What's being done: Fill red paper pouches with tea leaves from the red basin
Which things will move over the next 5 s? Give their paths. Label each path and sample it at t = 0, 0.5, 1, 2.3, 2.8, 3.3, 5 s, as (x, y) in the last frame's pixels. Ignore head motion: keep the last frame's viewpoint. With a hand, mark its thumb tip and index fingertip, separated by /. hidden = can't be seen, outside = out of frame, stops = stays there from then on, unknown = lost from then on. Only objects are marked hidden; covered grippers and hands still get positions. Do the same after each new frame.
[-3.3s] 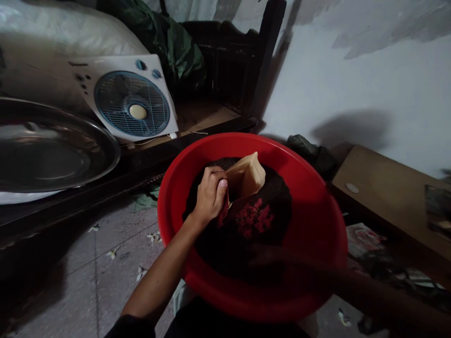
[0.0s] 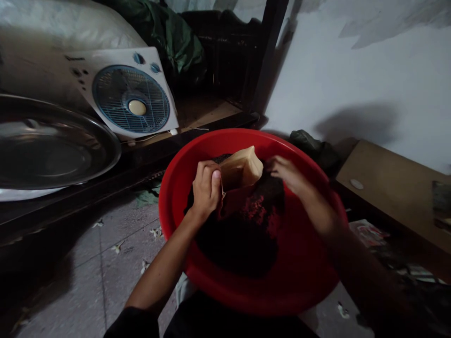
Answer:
red paper pouch with brown lining: (237, 180) (238, 180) (247, 184) (236, 185) (236, 183) (250, 187) (243, 183)
left hand: (216, 174)/(222, 171) (214, 173)/(221, 171) (225, 184)/(230, 180) (208, 178)/(215, 181) (209, 178)/(217, 180) (231, 187)/(237, 180) (219, 175)/(226, 173)

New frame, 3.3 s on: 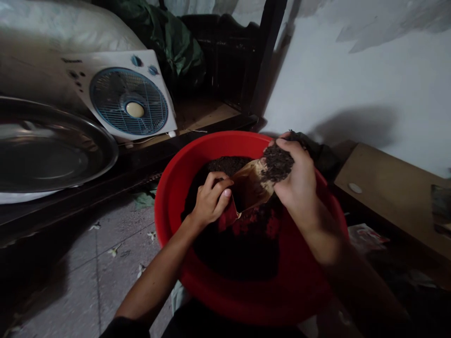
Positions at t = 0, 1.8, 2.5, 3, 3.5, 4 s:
red paper pouch with brown lining: (247, 192) (240, 187) (243, 189) (244, 189) (229, 182) (236, 185)
left hand: (227, 191)/(233, 184) (216, 179)/(223, 176) (223, 186)/(229, 179) (222, 184)/(228, 178) (204, 172)/(210, 175) (212, 177)/(218, 177)
right hand: (278, 140)/(285, 139) (239, 226)/(241, 221) (267, 132)/(266, 143) (270, 134)/(264, 145) (224, 227)/(229, 226) (246, 241)/(247, 238)

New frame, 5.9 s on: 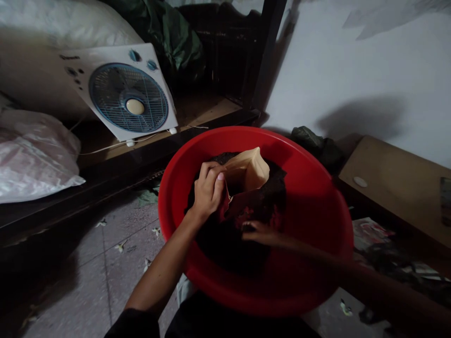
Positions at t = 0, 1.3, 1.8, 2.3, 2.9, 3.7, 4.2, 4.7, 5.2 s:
red paper pouch with brown lining: (244, 181) (246, 194) (239, 190) (231, 188) (243, 198) (196, 176) (208, 179) (216, 181) (212, 177)
left hand: (220, 175)/(226, 171) (214, 190)/(223, 194) (209, 189)/(217, 194) (203, 185)/(210, 190) (231, 191)/(236, 187) (166, 187)/(182, 192) (175, 187)/(190, 196) (187, 187)/(199, 192) (182, 186)/(197, 189)

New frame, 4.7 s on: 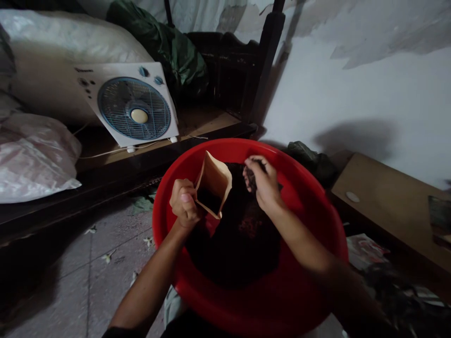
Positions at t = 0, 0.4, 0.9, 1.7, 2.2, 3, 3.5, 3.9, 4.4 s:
red paper pouch with brown lining: (213, 190) (209, 186) (202, 184) (212, 187) (208, 185) (206, 185) (213, 183) (208, 183) (209, 184)
left hand: (184, 195)/(196, 200) (180, 194)/(194, 197) (177, 188)/(188, 195) (189, 192)/(201, 192) (184, 187)/(196, 189) (182, 184)/(195, 186) (192, 186)/(200, 184) (190, 182)/(197, 182) (190, 181)/(197, 181)
right hand: (248, 160)/(248, 161) (229, 135)/(222, 137) (226, 194)/(224, 185) (232, 134)/(230, 137) unknown

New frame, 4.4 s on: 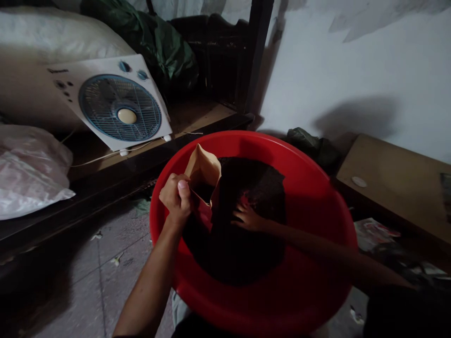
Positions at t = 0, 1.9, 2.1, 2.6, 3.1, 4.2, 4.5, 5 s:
red paper pouch with brown lining: (204, 183) (206, 183) (206, 184) (218, 191) (206, 185) (202, 179) (211, 182) (204, 180)
left hand: (182, 183)/(191, 181) (184, 183)/(191, 185) (184, 188)/(192, 191) (202, 195)/(205, 199) (185, 186)/(191, 191) (185, 180)/(192, 180) (194, 188)/(199, 175) (183, 188)/(190, 177)
right hand: (231, 224)/(231, 216) (255, 250)/(250, 238) (247, 211)/(248, 205) (224, 146)/(221, 142) (224, 204)/(228, 190) (263, 196)/(266, 193) (239, 140)/(241, 137) (247, 187)/(248, 183)

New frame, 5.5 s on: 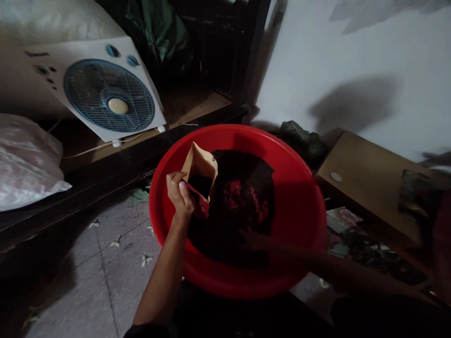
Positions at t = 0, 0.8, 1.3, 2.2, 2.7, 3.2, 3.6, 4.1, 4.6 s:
left hand: (181, 184)/(187, 175) (185, 187)/(189, 176) (183, 186)/(189, 175) (192, 188)/(196, 176) (192, 185)/(197, 175) (190, 184)/(196, 175) (194, 187)/(199, 176) (188, 185)/(193, 178) (184, 185)/(190, 180)

